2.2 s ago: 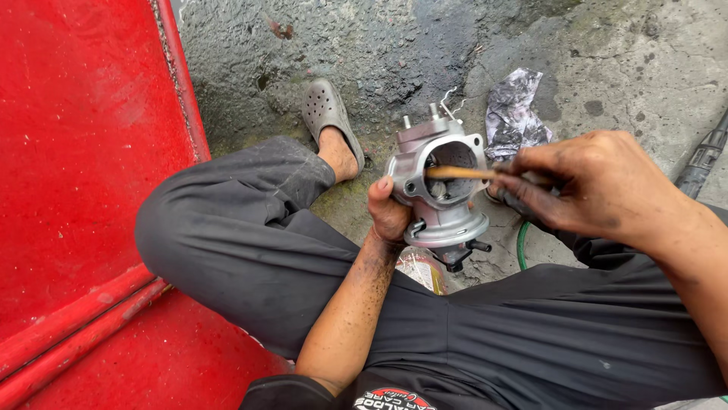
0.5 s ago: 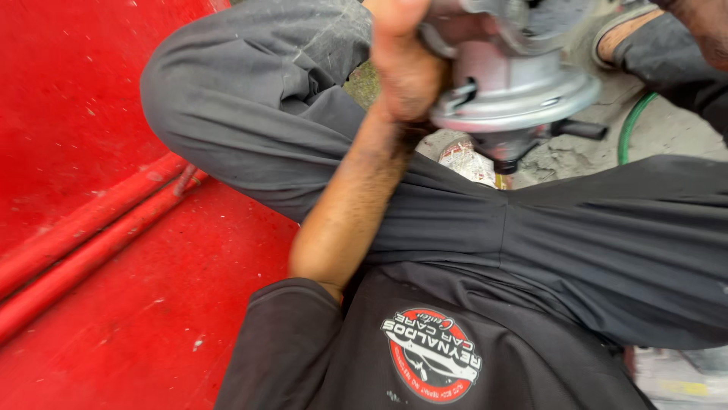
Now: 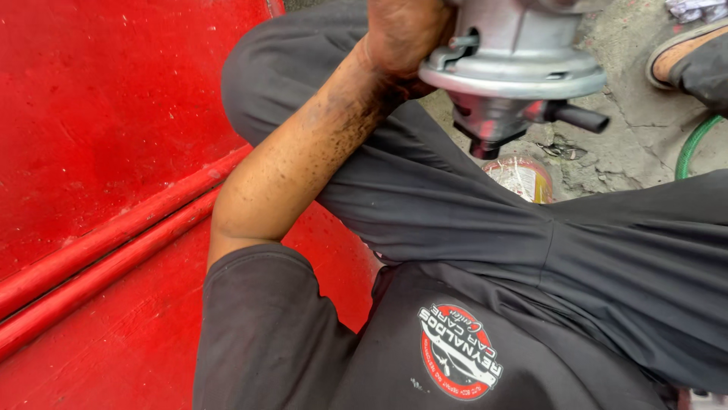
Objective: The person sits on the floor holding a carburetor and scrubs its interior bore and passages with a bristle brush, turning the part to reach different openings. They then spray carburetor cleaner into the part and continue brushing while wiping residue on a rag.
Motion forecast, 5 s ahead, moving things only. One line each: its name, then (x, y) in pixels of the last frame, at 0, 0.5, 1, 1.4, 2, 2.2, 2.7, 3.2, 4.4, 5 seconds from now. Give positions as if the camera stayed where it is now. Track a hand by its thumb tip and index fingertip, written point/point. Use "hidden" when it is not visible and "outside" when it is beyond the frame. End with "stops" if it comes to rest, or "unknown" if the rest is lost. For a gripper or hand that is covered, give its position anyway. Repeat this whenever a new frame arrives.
silver metal carburetor: (514, 34) (522, 42) (512, 35) (514, 43) (514, 64) (517, 61) (520, 53) (531, 50) (533, 59) (527, 40)
wooden-handled bristle brush: hidden hidden outside (580, 46) (603, 26) (578, 62) (601, 30) (608, 29) (622, 29) (587, 34)
left hand: outside outside/(509, 8) (437, 10)/outside (442, 15)/outside (448, 36)/(533, 14) (447, 32)/(533, 2) (445, 29)/outside (452, 34)/outside (462, 13)/outside outside

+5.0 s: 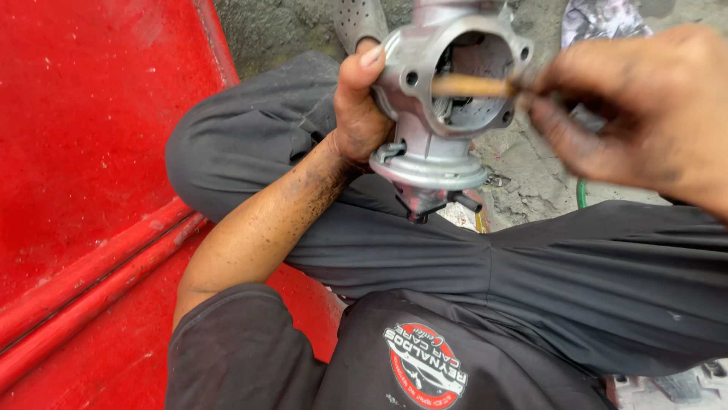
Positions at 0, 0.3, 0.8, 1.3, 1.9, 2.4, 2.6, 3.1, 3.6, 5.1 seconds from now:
silver metal carburetor: (446, 91) (444, 103) (443, 101) (442, 106) (445, 109) (444, 111) (444, 108) (437, 107) (430, 102) (422, 96)
wooden-handled bristle brush: (489, 87) (483, 104) (484, 116) (486, 113) (497, 87) (493, 101) (484, 109) (498, 83) (478, 90) (469, 112)
left hand: (378, 55)/(472, 42) (381, 73)/(480, 38) (383, 80)/(478, 41) (386, 80)/(479, 39) (386, 85)/(483, 42) (383, 99)/(476, 56) (381, 92)/(473, 50) (377, 84)/(423, 50) (370, 79)/(424, 46) (367, 87)/(425, 48)
right hand: (539, 110)/(541, 93) (534, 109)/(539, 90) (529, 121)/(543, 110) (533, 124)/(546, 113) (532, 125)/(544, 113) (530, 133)/(549, 123) (527, 137)/(542, 128) (524, 121)/(543, 112) (502, 128)/(521, 114) (493, 130)/(509, 113)

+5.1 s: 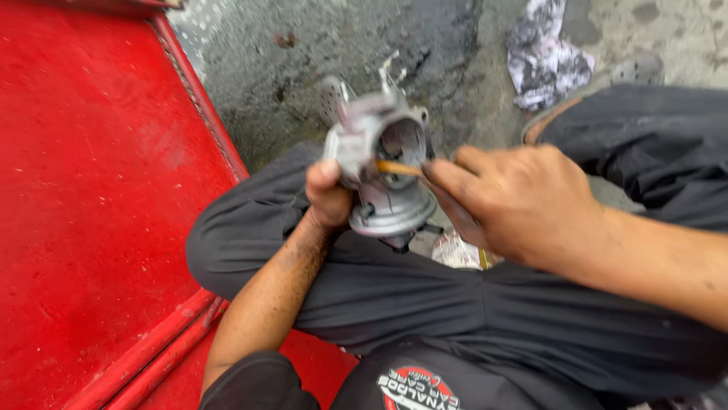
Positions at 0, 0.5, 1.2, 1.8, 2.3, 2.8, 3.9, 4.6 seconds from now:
silver metal carburetor: (383, 162) (370, 153) (368, 157) (373, 159) (372, 157) (372, 160) (429, 96) (518, 80)
wooden-handled bristle brush: (409, 170) (396, 155) (393, 156) (391, 154) (386, 143) (396, 143) (573, 29) (602, 104)
left hand: (333, 166)/(379, 124) (311, 172)/(353, 121) (308, 170)/(348, 112) (313, 177)/(361, 126) (310, 172)/(358, 115) (308, 178)/(348, 119) (387, 57)/(423, 60) (526, 36)/(533, 56)
right hand: (433, 179)/(442, 164) (430, 176)/(450, 164) (432, 185)/(445, 167) (432, 182)/(438, 166) (423, 173)/(436, 161) (438, 167)/(448, 152) (612, 61)/(605, 48) (620, 113)/(617, 107)

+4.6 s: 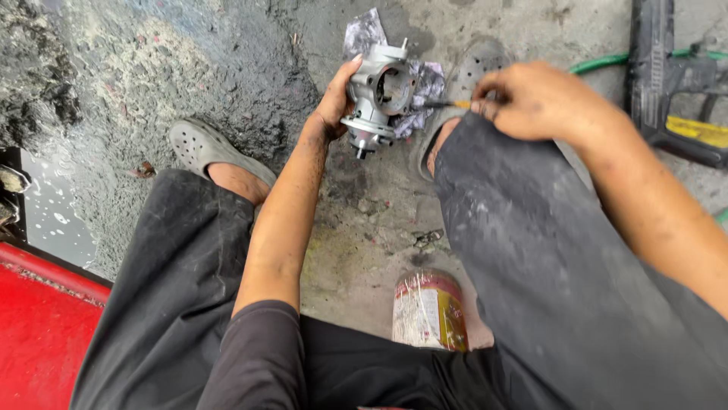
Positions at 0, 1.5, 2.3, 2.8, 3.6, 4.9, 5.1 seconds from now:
silver metal carburetor: (379, 97) (397, 94) (401, 93) (400, 85) (402, 83) stops
wooden-handled bristle brush: (461, 104) (392, 81) (405, 71) (412, 80) (418, 79) (406, 62) (416, 66)
left hand: (358, 57)/(382, 64) (373, 68)/(360, 65) (380, 62)/(362, 59) (377, 59)/(365, 58) (380, 58)/(365, 57) (389, 49)/(371, 54) (389, 50)/(366, 57)
right hand: (481, 110)/(478, 97) (418, 99)/(402, 84) (436, 93)/(417, 79) (435, 100)/(413, 80) (448, 98)/(422, 76) (438, 84)/(416, 65) (448, 95)/(425, 69)

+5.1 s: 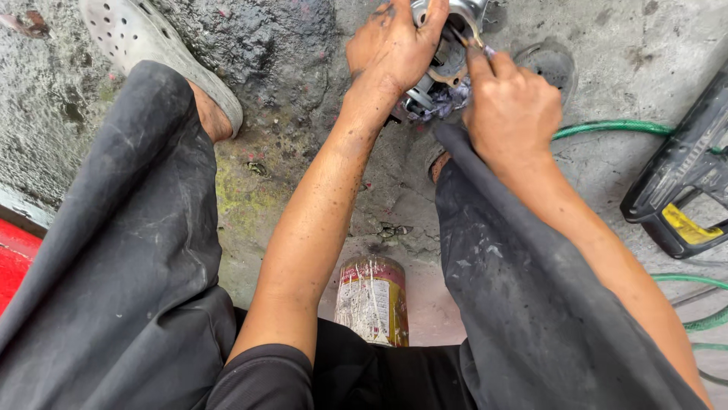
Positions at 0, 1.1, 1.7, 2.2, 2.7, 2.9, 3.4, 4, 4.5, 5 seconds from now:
silver metal carburetor: (441, 51) (441, 56) (436, 53) (433, 50) (427, 50) (428, 52) (422, 52) (411, 53) (406, 53) (395, 54)
wooden-handled bristle brush: (466, 41) (463, 42) (458, 45) (479, 83) (427, 64) (438, 43) (427, 64) (413, 54) (418, 61) hidden
left hand: (441, 2)/outside (434, 4)/(406, 2) outside (425, 1)/(408, 4) outside/(406, 4) (420, 1)/outside outside/(404, 1) outside/(392, 0) (398, 1)/(389, 2) outside
right hand: (487, 93)/(474, 50) (483, 82)/(470, 52) (478, 80)/(466, 51) (486, 96)/(485, 72) (469, 98)/(444, 63) (469, 95)/(449, 58) (457, 101)/(442, 73) (452, 98)/(432, 68) (445, 92)/(449, 86) (426, 67)/(421, 50)

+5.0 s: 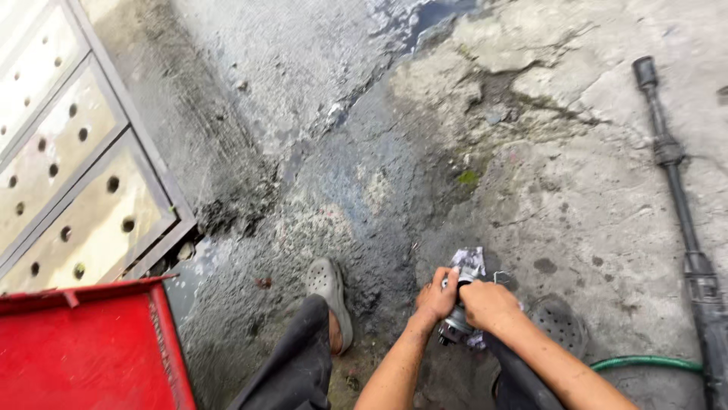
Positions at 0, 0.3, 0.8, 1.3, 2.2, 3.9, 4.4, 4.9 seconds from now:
silver metal carburetor: (457, 305) (456, 307) (457, 304) (457, 297) (459, 305) hidden (479, 309) (479, 308)
right hand: (471, 306)/(467, 298) (464, 303)/(464, 296) (462, 304)/(465, 297) (459, 289)/(461, 267) (471, 303)/(469, 294) (495, 320)/(482, 303) stops

